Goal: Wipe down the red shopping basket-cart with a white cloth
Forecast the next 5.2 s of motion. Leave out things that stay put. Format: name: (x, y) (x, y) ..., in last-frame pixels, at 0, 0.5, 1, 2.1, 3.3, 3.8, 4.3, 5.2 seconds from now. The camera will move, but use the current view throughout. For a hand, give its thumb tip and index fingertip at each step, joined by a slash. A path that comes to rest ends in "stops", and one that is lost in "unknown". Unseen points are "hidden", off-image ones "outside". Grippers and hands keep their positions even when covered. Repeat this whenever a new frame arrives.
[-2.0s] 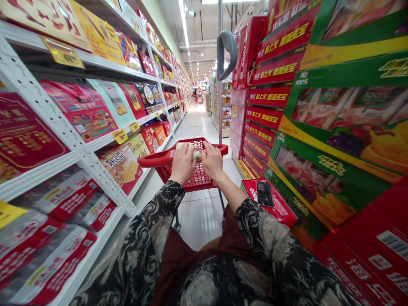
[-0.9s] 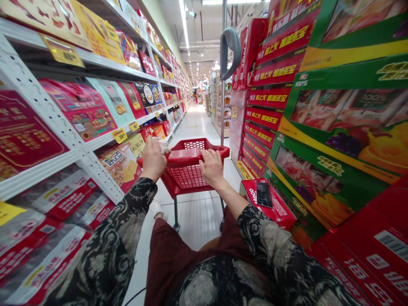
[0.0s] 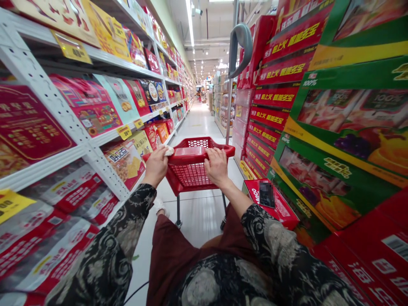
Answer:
white cloth: (168, 151) (190, 152) (201, 149) (172, 151) (173, 150) (174, 151) (195, 149) (207, 150)
left hand: (168, 155)/(173, 149) (191, 154)/(192, 149) (201, 152)/(202, 147) (174, 156)/(176, 149) (173, 155)/(176, 149) (171, 155)/(175, 149) (185, 148)/(186, 142) unknown
right hand: (206, 159)/(204, 149) (207, 160)/(205, 149) (209, 158)/(207, 145) (210, 158)/(207, 145) (206, 159)/(203, 146) (204, 160)/(202, 147) (198, 155)/(193, 142) (206, 160)/(203, 151)

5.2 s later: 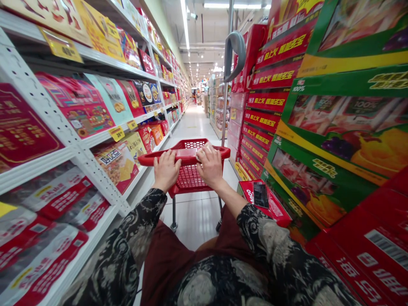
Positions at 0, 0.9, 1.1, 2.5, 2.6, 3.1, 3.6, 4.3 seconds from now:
white cloth: (202, 152) (217, 152) (219, 150) (201, 150) (199, 151) (192, 152) stops
right hand: (201, 161)/(198, 153) (219, 157)/(215, 149) (220, 157)/(215, 149) (203, 158)/(197, 150) (201, 158)/(195, 150) (194, 157)/(188, 151) stops

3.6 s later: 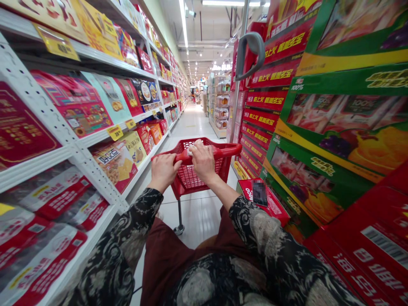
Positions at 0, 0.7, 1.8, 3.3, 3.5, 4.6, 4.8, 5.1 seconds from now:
white cloth: (191, 150) (190, 151) (194, 150) (192, 149) (202, 145) (193, 148) (191, 150) (182, 156)
left hand: (180, 161)/(177, 157) (180, 162)/(174, 157) (182, 165)/(180, 158) stops
right hand: (193, 156)/(187, 150) (193, 158)/(189, 152) (198, 158)/(193, 151) (199, 157)/(190, 151) (205, 153)/(197, 146) (197, 156)/(188, 151) (196, 157)/(187, 152) (189, 162)/(180, 158)

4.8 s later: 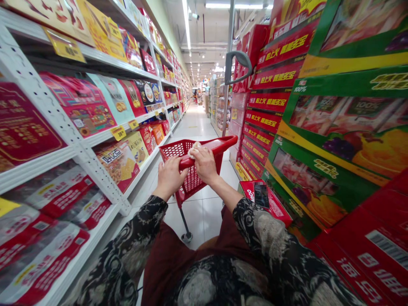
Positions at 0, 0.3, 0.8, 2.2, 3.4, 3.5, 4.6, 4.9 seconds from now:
white cloth: (193, 150) (185, 156) (193, 150) (201, 148) (195, 149) (196, 149) (200, 147) (186, 157)
right hand: (198, 158)/(189, 153) (192, 162)/(182, 158) (197, 159)/(188, 153) (205, 156)/(198, 151) (199, 158)/(190, 151) (199, 158)/(191, 152) (203, 153)/(197, 146) (188, 163)/(182, 157)

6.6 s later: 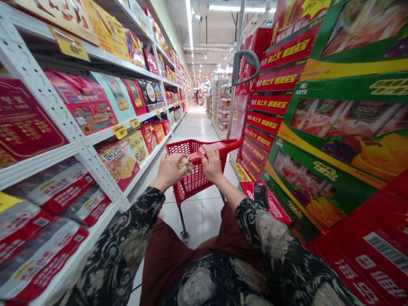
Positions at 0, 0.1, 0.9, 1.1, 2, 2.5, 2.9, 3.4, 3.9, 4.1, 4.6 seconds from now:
white cloth: (187, 163) (188, 163) (193, 164) (200, 164) (205, 162) (219, 158) (223, 156) (202, 158) (216, 158) (211, 156) (212, 150)
left hand: (186, 165)/(189, 159) (188, 165)/(190, 159) (190, 166)/(196, 158) (194, 166)/(201, 157) (201, 166)/(205, 158) (213, 164)/(218, 155) (217, 161)/(221, 153) (200, 161)/(203, 153) (211, 160)/(217, 153) (208, 161)/(212, 152) (209, 155)/(211, 145)
right hand: (202, 156)/(200, 146) (204, 155)/(201, 146) (210, 154)/(206, 147) (209, 156)/(204, 150) (223, 157)/(218, 155) (224, 159)/(221, 150) (225, 160)/(222, 151) (224, 161)/(221, 151) (219, 160)/(217, 150) (221, 160)/(219, 150) (213, 160)/(212, 146)

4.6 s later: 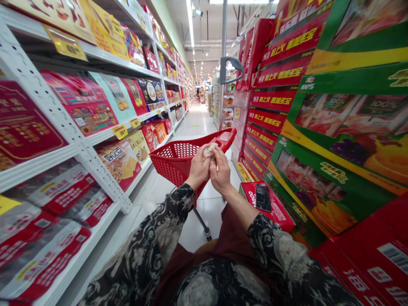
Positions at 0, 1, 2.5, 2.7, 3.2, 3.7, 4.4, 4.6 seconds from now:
red plastic shopping cart: (191, 167) (190, 167) (184, 168) (182, 168) (178, 170) stops
white cloth: (210, 150) (207, 153) (214, 153) (212, 151) (205, 150) (209, 148) (210, 150) (218, 148)
left hand: (208, 156)/(210, 145) (202, 165)/(201, 155) (202, 163)/(197, 157) (199, 164)/(193, 157) (196, 167)/(191, 158) (195, 171)/(192, 159) (190, 177)/(185, 164) (190, 178)/(186, 165)
right hand: (211, 162)/(210, 147) (211, 160)/(205, 150) (216, 158)/(212, 148) (215, 155)/(211, 146) (200, 159)/(197, 154) (203, 156)/(199, 153) (205, 156)/(201, 153) (219, 148)/(216, 144)

